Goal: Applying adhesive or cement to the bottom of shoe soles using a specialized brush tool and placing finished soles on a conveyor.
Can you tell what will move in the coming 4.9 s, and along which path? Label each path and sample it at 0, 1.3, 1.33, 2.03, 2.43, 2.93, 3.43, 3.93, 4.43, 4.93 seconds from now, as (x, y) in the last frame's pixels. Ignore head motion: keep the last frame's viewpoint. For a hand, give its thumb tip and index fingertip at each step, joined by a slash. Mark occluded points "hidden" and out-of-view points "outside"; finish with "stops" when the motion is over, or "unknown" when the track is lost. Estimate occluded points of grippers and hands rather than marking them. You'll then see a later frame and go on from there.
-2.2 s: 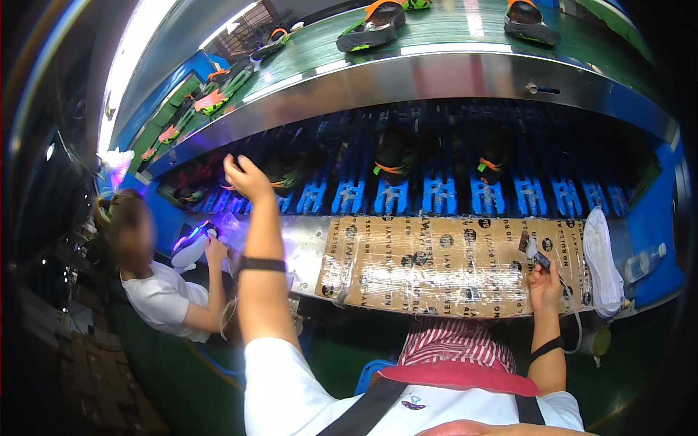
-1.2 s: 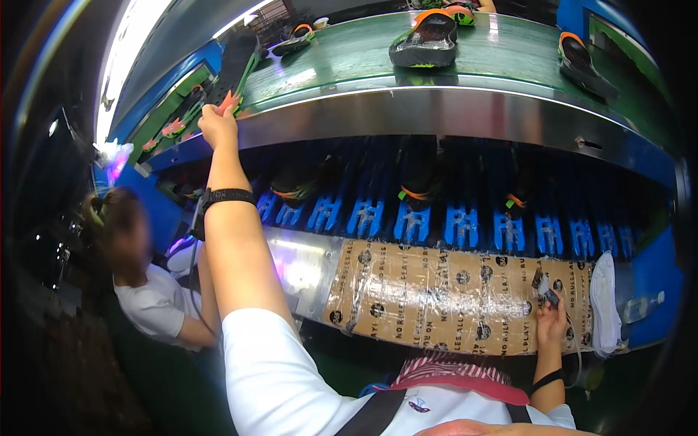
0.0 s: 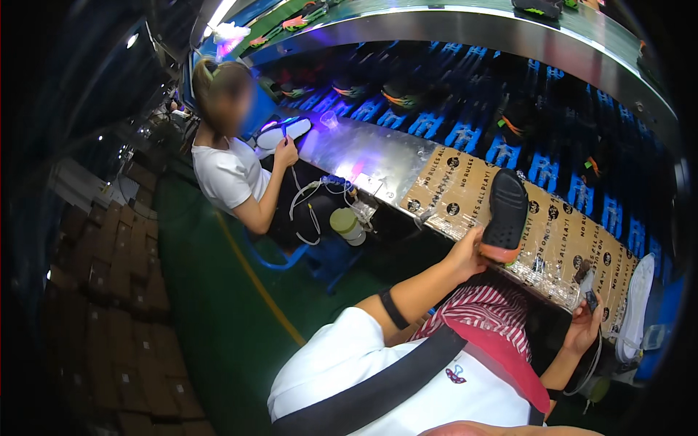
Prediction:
black glue brush with feed tube: (590, 294) (550, 268) (550, 271) (563, 280) (546, 282) (547, 287) (542, 281) (540, 293) (546, 286) (537, 292)
black sole with orange and green trim: (505, 216) (546, 256) (548, 256) (543, 258) (539, 257) (539, 252) (539, 251) (535, 241) (535, 226) (530, 213)
left hand: (481, 228)/(495, 236) (516, 272)/(534, 283) (516, 271)/(534, 283) (522, 269)/(540, 277) (517, 272)/(535, 279) (522, 266)/(541, 275) (518, 260)/(538, 272) (510, 247)/(533, 259) (511, 231)/(543, 247) (508, 217)/(540, 229)
right hand: (600, 308)/(597, 292) (550, 268)/(560, 258) (547, 270)/(557, 260) (559, 276)/(569, 266) (543, 279)/(551, 272) (541, 284)/(551, 274) (539, 276)/(548, 267) (535, 290)/(542, 281) (536, 286)/(549, 272) (529, 292)/(537, 279)

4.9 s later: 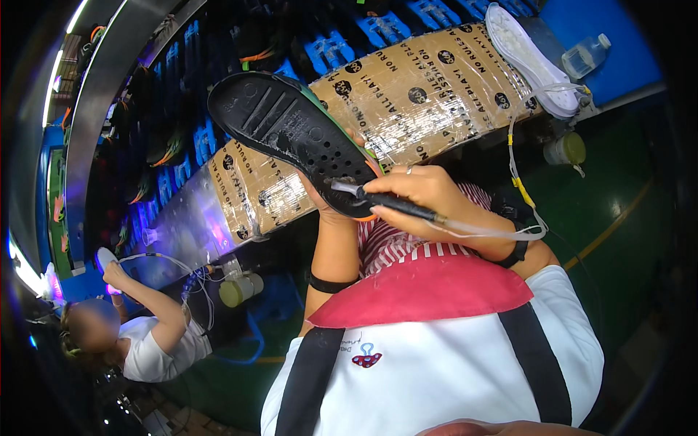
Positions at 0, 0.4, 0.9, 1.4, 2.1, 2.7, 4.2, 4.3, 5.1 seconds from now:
black glue brush with feed tube: (387, 202) (390, 204) (398, 229) (402, 212) (412, 232) (410, 222) (374, 125) (373, 125) (362, 149)
black sole with orange and green trim: (298, 140) (293, 136) (292, 127) (328, 124) (396, 154) (389, 155) (373, 171) (373, 171) (363, 172)
left hand: (291, 163)/(334, 128) (282, 167)/(329, 129) (276, 172)/(331, 133) (296, 160)/(328, 131) (362, 156)/(384, 156) (360, 148)/(379, 153) (337, 194)/(376, 170) stops
right hand: (378, 212)/(372, 192) (384, 223)/(371, 203) (390, 242)/(375, 223) (395, 231)/(382, 211) (408, 247)/(390, 231) (412, 236)/(395, 220) (363, 125)/(368, 109) (362, 127)/(367, 110) (354, 155)/(353, 134)

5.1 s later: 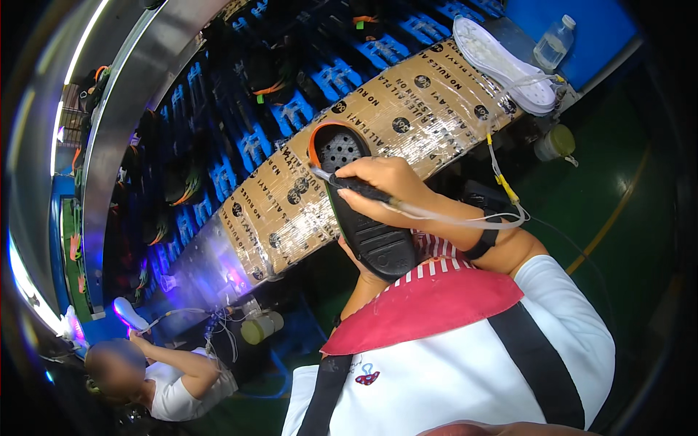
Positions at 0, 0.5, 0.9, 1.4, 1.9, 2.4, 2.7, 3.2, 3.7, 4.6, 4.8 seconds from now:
black glue brush with feed tube: (353, 186) (352, 202) (353, 188) (360, 186) (352, 208) (349, 235) (365, 220) (375, 223) (382, 233) (392, 256) (393, 245)
black sole with orange and green trim: (361, 205) (357, 190) (363, 190) (354, 190) (335, 176) (317, 170) (299, 175) (290, 178) (287, 172) (368, 163) (375, 169)
left hand: (342, 229)/(370, 198) (338, 227)/(362, 196) (337, 226)/(359, 193) (328, 231)/(356, 191) (319, 220)/(348, 181) (306, 217)/(342, 165) (290, 224)/(319, 164) (278, 226)/(312, 165) (264, 225)/(313, 160) (300, 196)/(335, 164) (312, 185)/(345, 167)
right hand: (346, 192)/(343, 174) (349, 207)/(340, 186) (351, 192)/(348, 175) (353, 192)/(348, 171) (350, 216)/(346, 199) (350, 244)/(342, 225) (359, 227)/(350, 207) (368, 234)/(358, 213) (377, 249)/(363, 230) (392, 269)/(376, 255) (396, 262)/(380, 251)

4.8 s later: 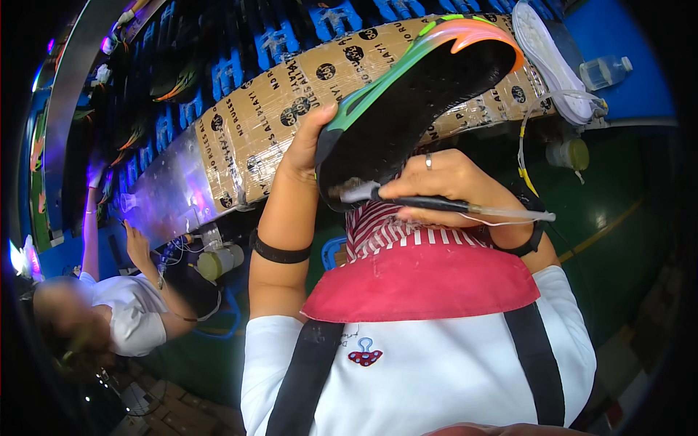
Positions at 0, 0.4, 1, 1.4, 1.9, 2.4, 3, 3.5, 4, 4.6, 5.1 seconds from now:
black glue brush with feed tube: (409, 199) (406, 206) (421, 216) (423, 198) (428, 166) (453, 109) (401, 136) (455, 58) (447, 62) (438, 58) (446, 64)
black sole with orange and green trim: (404, 107) (414, 130) (397, 155) (388, 154) (384, 151) (370, 140) (335, 116) (292, 106) (74, 63) hidden hidden
left hand: (324, 104)/(367, 95) (347, 103)/(378, 106) (373, 111)/(387, 132) (360, 109)/(372, 130) (349, 117)/(367, 128) (329, 128)/(363, 123) (290, 125)/(329, 105) (280, 160)/(223, 144) (36, 242)/(32, 193) unknown
right hand: (407, 221)/(392, 203) (404, 220)/(388, 204) (419, 224)/(404, 213) (424, 210)/(411, 197) (420, 178)/(412, 160) (441, 111)/(443, 97) (393, 149)/(387, 128) (456, 53)/(449, 47) (450, 59)/(444, 53) (441, 59)/(435, 52) (452, 62)/(442, 55)

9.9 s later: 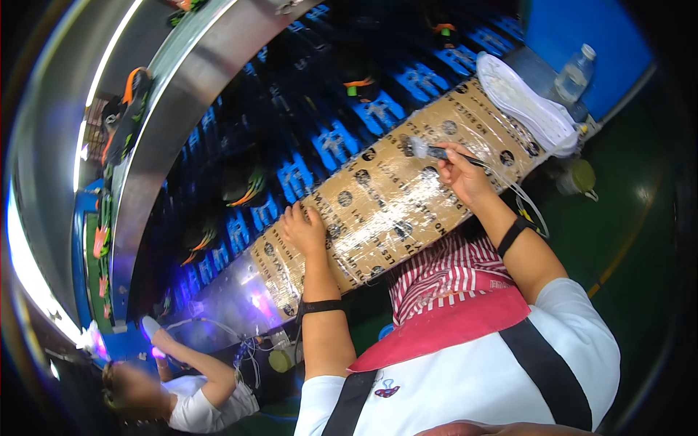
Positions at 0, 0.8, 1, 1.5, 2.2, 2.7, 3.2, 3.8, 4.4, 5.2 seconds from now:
black glue brush with feed tube: (438, 153) (440, 153) (442, 153) (441, 153) (442, 154) (443, 152) (444, 151) (448, 153) (441, 149) (467, 194)
black sole with orange and green trim: (104, 230) (104, 230) (104, 230) (104, 230) (104, 230) (104, 230) (104, 230) (99, 214) (162, 241) (333, 231)
right hand: (449, 151)/(439, 146) (452, 151)/(442, 146) (451, 152)/(442, 147) (450, 152)/(442, 147) (450, 153)/(442, 148) (450, 150)/(441, 144) (453, 149)/(445, 143) (454, 153)/(448, 147) (450, 148)/(441, 143) (479, 195)/(470, 184)

